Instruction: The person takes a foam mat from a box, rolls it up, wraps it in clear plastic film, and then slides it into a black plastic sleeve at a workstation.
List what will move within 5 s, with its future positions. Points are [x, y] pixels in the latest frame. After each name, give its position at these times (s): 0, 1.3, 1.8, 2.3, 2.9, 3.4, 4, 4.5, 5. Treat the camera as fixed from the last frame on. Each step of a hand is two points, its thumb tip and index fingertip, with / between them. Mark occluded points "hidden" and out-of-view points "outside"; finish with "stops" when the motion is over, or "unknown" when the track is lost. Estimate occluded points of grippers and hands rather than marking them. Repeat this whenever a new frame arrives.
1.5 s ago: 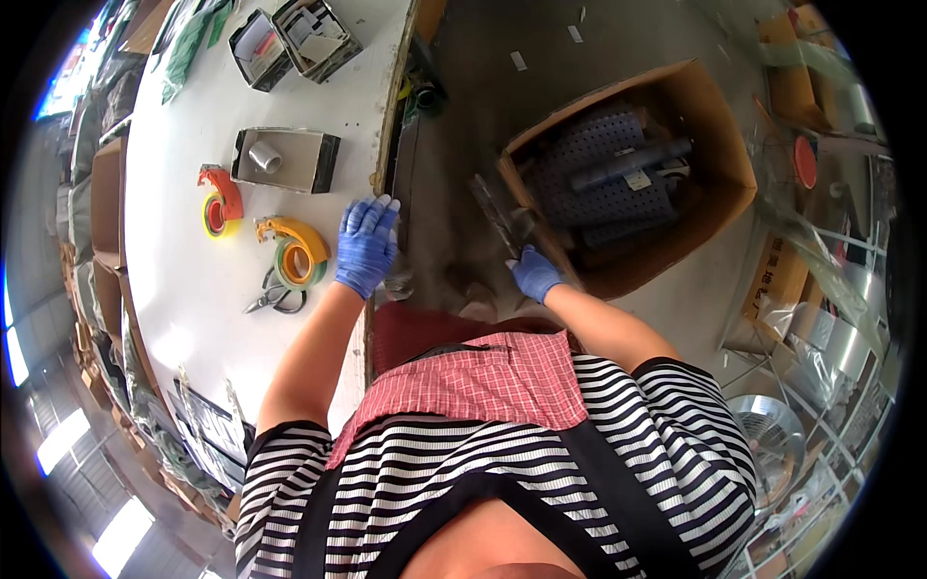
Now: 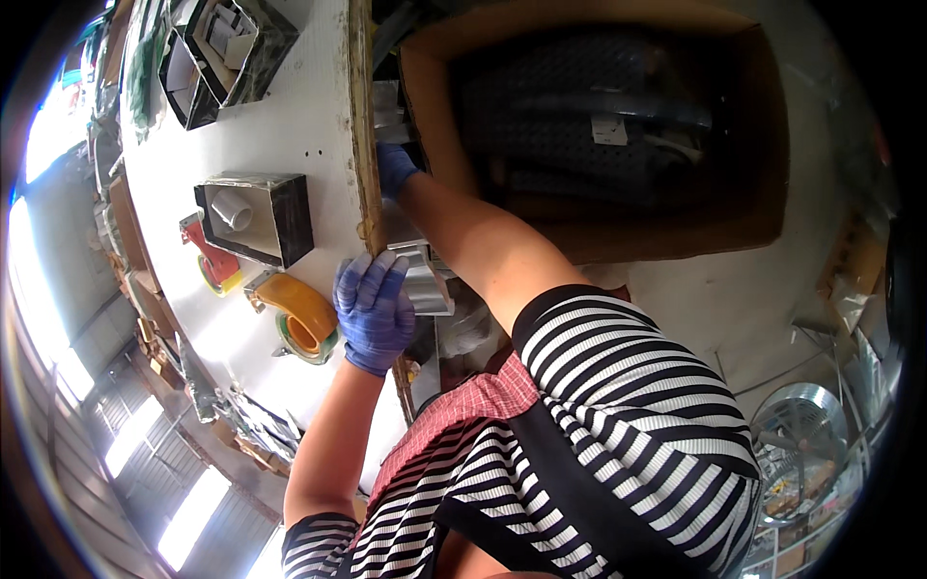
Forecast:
stack of shipping labels: [608, 130] [608, 130] [610, 136] [673, 83] outside [260, 559] [241, 550] [241, 549] [232, 543]
dark wrapped rolled mat: [608, 107] [582, 113] [577, 120] [588, 166] hidden hidden hidden hidden hidden
left hand: [401, 292]/[403, 265] [391, 297]/[400, 270] [395, 297]/[400, 270] [400, 293]/[405, 263] [427, 449]/[463, 386] [281, 496]/[288, 469] [274, 499]/[266, 468] [281, 498]/[274, 464] [269, 491]/[265, 451]
right hand: [367, 140]/[356, 150] [625, 113]/[622, 100] [622, 114]/[620, 110] [690, 93]/[692, 96] [496, 381]/[488, 348] [245, 495]/[229, 452] [229, 482]/[234, 468] [203, 465]/[210, 454] [246, 469]/[260, 456]

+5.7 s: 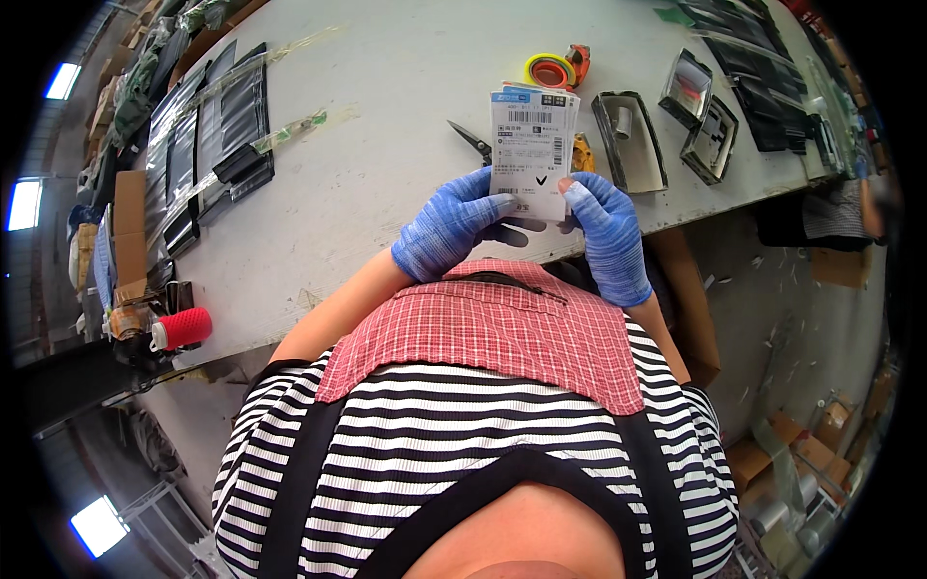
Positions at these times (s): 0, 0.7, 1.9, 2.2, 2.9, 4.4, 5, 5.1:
stack of shipping labels: [532, 152] [550, 138] [574, 134] [661, 148] [618, 155] [628, 150] stops
right hand: [564, 188]/[556, 190] [586, 163]/[573, 177] [598, 163]/[589, 167] [668, 168]/[669, 173] [637, 165]/[635, 169] [593, 357]/[592, 359] [608, 319]/[608, 322] [611, 298]/[607, 296]

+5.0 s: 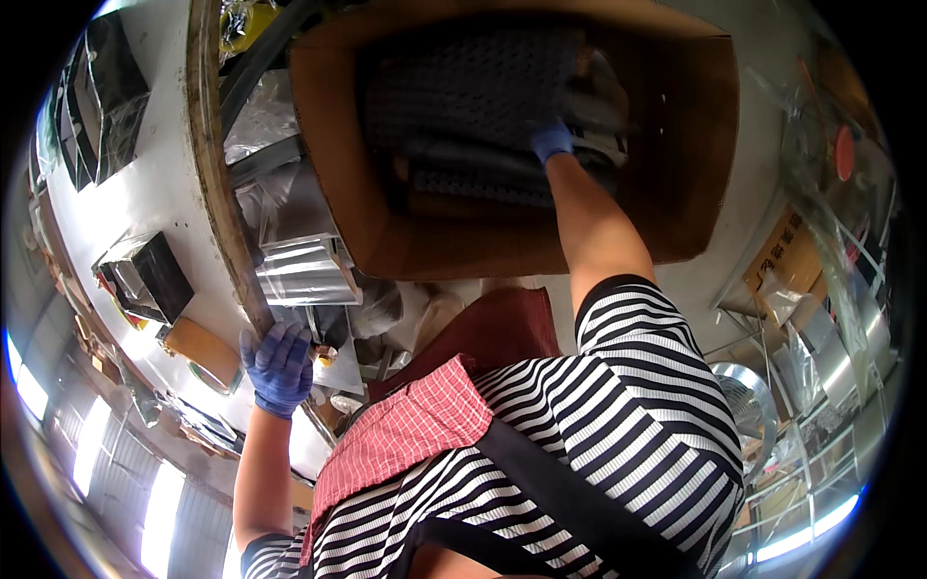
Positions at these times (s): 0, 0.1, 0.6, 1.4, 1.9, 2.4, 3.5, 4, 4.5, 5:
gray perforated suction mat: [471, 90] [434, 111] [405, 236] [421, 255] [413, 266] [316, 335] [266, 352] outside hidden [248, 491]
rolled gray plush mat: hidden [527, 112] [527, 112] [527, 112] [527, 112] [478, 97] hidden [555, 134] [697, 115] [465, 290]
clear plastic wrapper: hidden [527, 112] [527, 112] [527, 112] [527, 112] hidden hidden hidden [678, 248] [380, 513]
left hand: [299, 353]/[305, 336] [302, 358]/[309, 340] [316, 348]/[302, 321] [319, 341]/[309, 318] [341, 351]/[311, 317] [338, 354]/[337, 335] [345, 353]/[343, 335] [359, 383]/[361, 384] outside [312, 452]/[308, 445]
right hand: [523, 133]/[531, 128] [468, 152]/[467, 148] [378, 369]/[373, 353] [371, 383]/[364, 363] [360, 364]/[368, 349] [516, 112]/[508, 109] [534, 108]/[537, 88] [493, 154]/[490, 115] [679, 217]/[701, 209] [449, 433]/[457, 377]

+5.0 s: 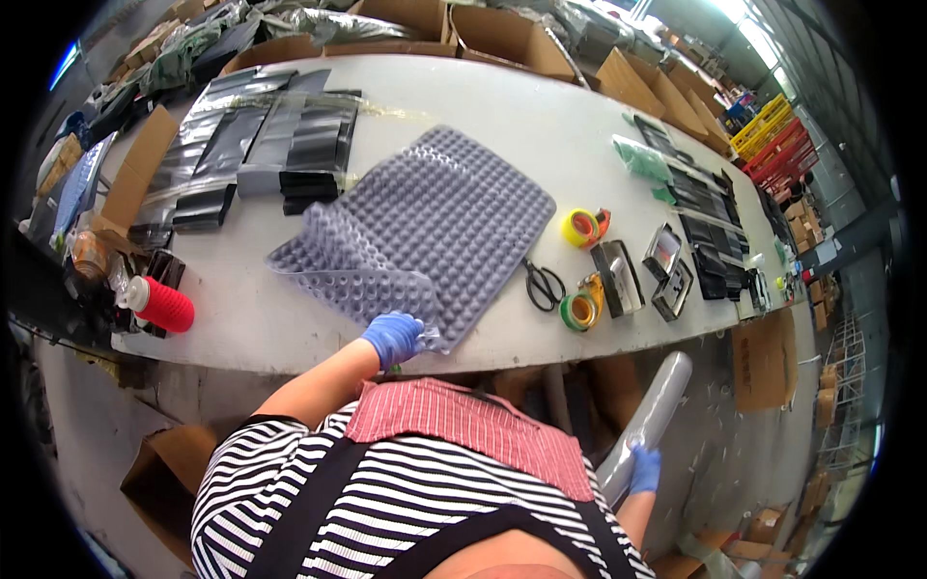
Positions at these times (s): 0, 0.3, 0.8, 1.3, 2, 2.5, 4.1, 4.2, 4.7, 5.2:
gray perforated suction mat: [427, 232] [414, 235] [412, 252] [408, 241] [414, 232] [383, 261] [477, 256] [470, 250] [467, 238] [493, 319]
rolled gray plush mat: [643, 430] [622, 316] [492, 275] [542, 278] [514, 251] [503, 191] [418, 213] [409, 221] [391, 225] [507, 177]
clear plastic wrapper: [643, 430] [622, 316] [492, 275] [543, 278] [513, 251] [503, 191] [414, 213] [405, 223] [387, 227] [501, 178]
left hand: [418, 332]/[418, 327] [403, 315]/[398, 287] [415, 328]/[404, 328] [480, 328]/[471, 286] [456, 350]/[455, 302] [388, 368]/[383, 342] [433, 227]/[419, 196] [413, 225]/[399, 199] [394, 249]/[375, 222] [507, 241]/[459, 161]
right hand: [633, 443]/[643, 436] [623, 332]/[620, 314] [485, 276]/[485, 270] [546, 262]/[543, 262] [523, 232]/[514, 231] [522, 163]/[511, 162] [542, 214]/[546, 215] [553, 219]/[557, 228] [532, 178]/[533, 162] [541, 204]/[552, 92]

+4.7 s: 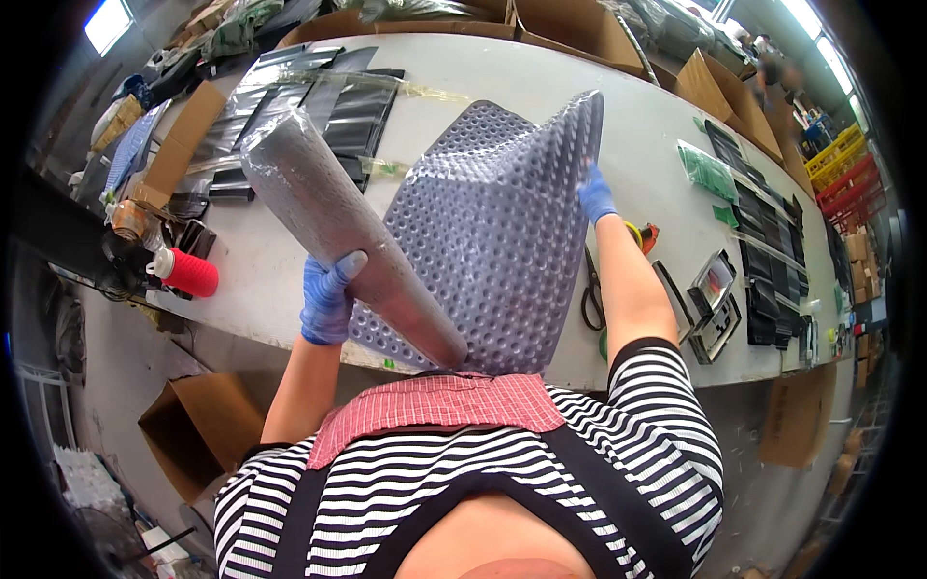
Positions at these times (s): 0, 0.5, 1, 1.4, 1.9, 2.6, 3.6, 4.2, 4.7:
gray perforated suction mat: [490, 239] [363, 392] stops
rolled gray plush mat: [355, 239] [455, 203] [417, 285] [394, 307] [395, 325] [419, 331] [436, 236] [559, 265] [561, 235]
clear plastic wrapper: [355, 239] [455, 203] [402, 285] [378, 305] [387, 324] [419, 331] [431, 254] [490, 291] [387, 258]
left hand: [360, 263]/[358, 227] [460, 279]/[426, 173] [422, 336]/[420, 184] [404, 367]/[419, 242] [426, 363]/[434, 247] [424, 357]/[442, 248] [384, 188]/[394, 170] [423, 302]/[426, 299] [292, 258]/[305, 254]
right hand: [574, 179]/[578, 162] [486, 247]/[523, 86] [467, 319]/[445, 224] [445, 342]/[423, 284] [461, 345]/[463, 332] [466, 358]/[468, 314] [514, 280]/[529, 271] [501, 323]/[506, 262] [671, 201]/[648, 179]

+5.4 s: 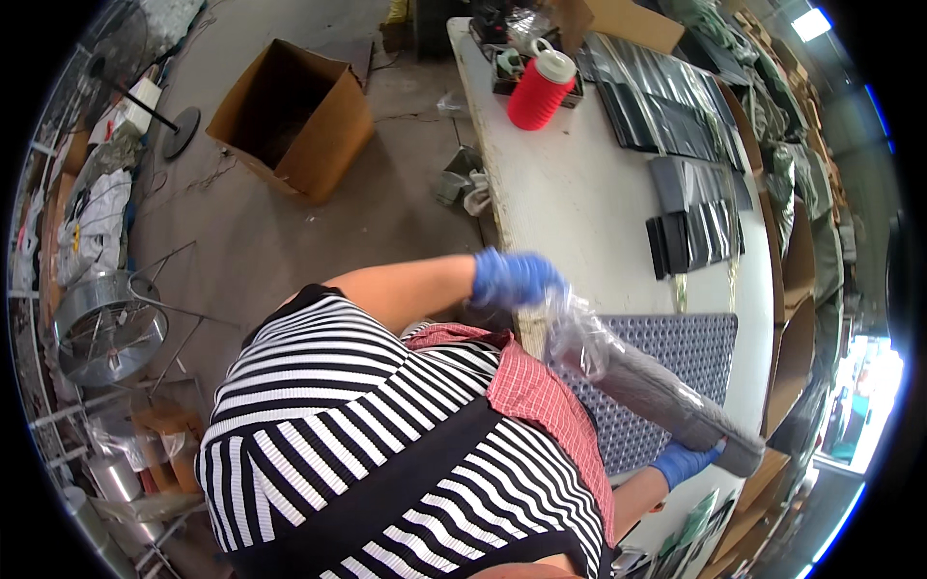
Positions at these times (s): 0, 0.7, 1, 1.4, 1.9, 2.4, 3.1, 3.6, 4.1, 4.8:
gray perforated suction mat: [659, 376] [659, 376] [659, 376] [659, 376] [633, 404] [641, 401] [644, 403] [654, 395] [625, 394] [626, 400]
rolled gray plush mat: [659, 394] [694, 430] [637, 380] [634, 381] [585, 397] [583, 402] [600, 418] [611, 405] [569, 414] [574, 414]
clear plastic wrapper: [582, 336] [295, 267] [361, 226] hidden hidden hidden hidden hidden hidden hidden
left hand: [540, 297]/[566, 284] [336, 193]/[334, 190] [332, 166]/[333, 169] [486, 231]/[491, 225] [528, 389]/[542, 398] [541, 393]/[545, 392] [608, 388]/[609, 387] [600, 380]/[632, 384] [554, 380]/[584, 367] [559, 376]/[593, 367]
right hand: [726, 438]/[719, 419] [729, 423]/[725, 415] [610, 399]/[649, 391] [610, 416]/[643, 404] [562, 431]/[601, 420] [559, 433]/[598, 422] [567, 438]/[594, 431] [583, 444]/[617, 431] [553, 451]/[583, 432] [553, 452]/[589, 433]

